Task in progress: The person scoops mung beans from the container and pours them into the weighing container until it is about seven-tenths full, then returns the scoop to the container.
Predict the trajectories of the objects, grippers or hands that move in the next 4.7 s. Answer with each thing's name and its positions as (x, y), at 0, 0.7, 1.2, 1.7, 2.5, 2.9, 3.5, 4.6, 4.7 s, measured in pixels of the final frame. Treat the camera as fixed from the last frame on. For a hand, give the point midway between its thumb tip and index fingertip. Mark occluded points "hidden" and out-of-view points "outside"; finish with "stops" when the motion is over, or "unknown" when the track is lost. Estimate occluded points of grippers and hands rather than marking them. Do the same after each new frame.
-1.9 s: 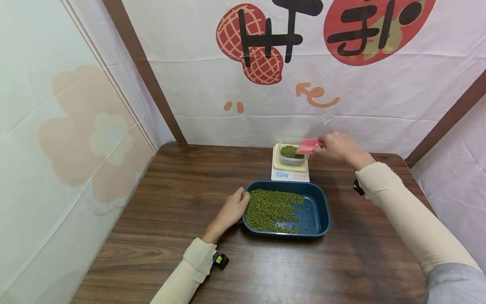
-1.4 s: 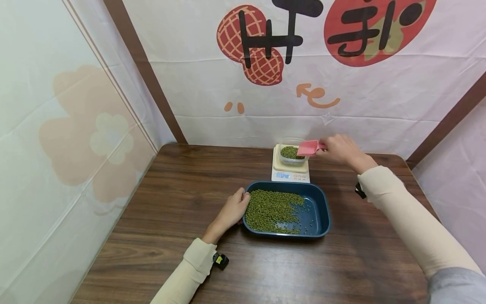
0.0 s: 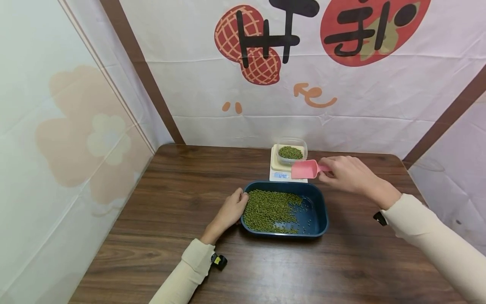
pink plastic scoop: (308, 169) (309, 184) (309, 195) (309, 195) (308, 194) (304, 194) (297, 193) (283, 193) (281, 193)
right hand: (313, 172) (313, 184) (313, 194) (310, 193) (308, 192) (303, 192) (299, 193) (285, 194) (284, 194)

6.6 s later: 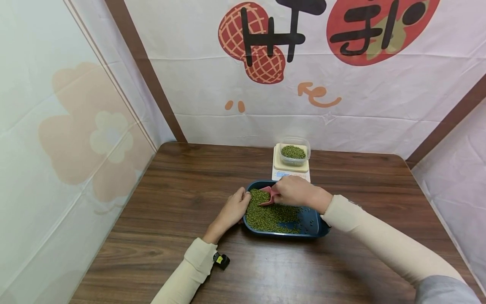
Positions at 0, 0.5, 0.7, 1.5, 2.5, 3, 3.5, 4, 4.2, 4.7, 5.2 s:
pink plastic scoop: (268, 196) (267, 197) (267, 197) (265, 198) (267, 195) (272, 192) (275, 190) (279, 190) (282, 188) (287, 180) (292, 173)
right hand: (267, 198) (265, 200) (264, 201) (264, 201) (270, 198) (277, 197) (281, 196) (285, 195) (289, 193) unknown

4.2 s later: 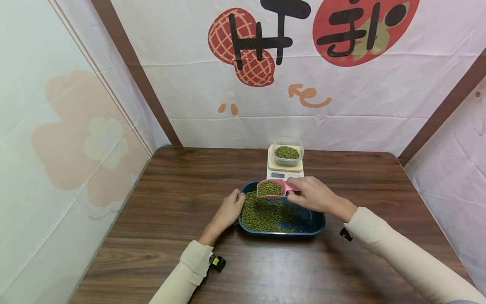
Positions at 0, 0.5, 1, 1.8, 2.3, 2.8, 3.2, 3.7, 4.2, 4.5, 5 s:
pink plastic scoop: (274, 187) (279, 180) (284, 173) (289, 161) (293, 154) (297, 151) (298, 150) (300, 150) stops

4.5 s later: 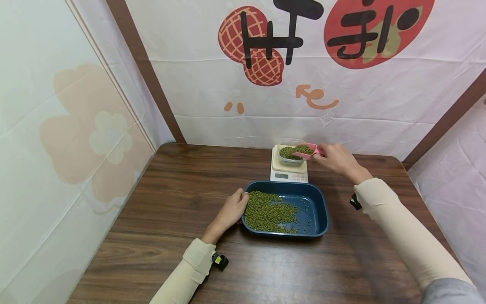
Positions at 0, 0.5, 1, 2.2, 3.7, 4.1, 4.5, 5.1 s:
pink plastic scoop: (308, 151) (308, 151) (310, 149) (311, 147) (312, 150) (310, 155) (307, 167) (304, 186)
right hand: (307, 156) (309, 156) (310, 154) (310, 151) (314, 154) (311, 159) (311, 171) (307, 187)

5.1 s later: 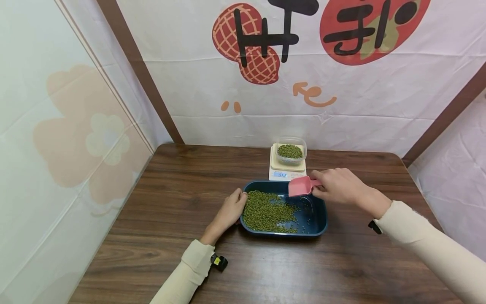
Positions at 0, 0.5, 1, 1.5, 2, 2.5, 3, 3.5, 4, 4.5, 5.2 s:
pink plastic scoop: (302, 186) (305, 197) (308, 201) (307, 205) (301, 206) (296, 206) (294, 205) (292, 205) (289, 204) (285, 205) (278, 204)
right hand: (305, 186) (305, 195) (309, 199) (307, 202) (302, 205) (297, 206) (295, 206) (293, 206) (290, 205) (287, 205) (280, 204)

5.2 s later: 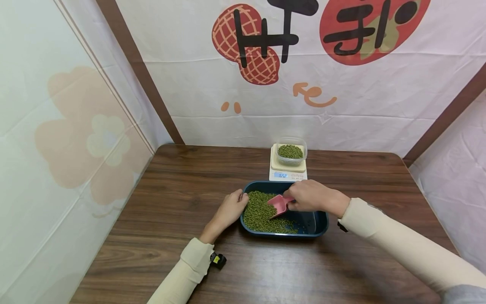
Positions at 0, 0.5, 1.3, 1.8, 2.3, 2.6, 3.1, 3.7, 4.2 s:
pink plastic scoop: (279, 204) (275, 205) (271, 206) (267, 212) (264, 215) stops
right hand: (280, 205) (277, 205) (271, 207) (266, 212) stops

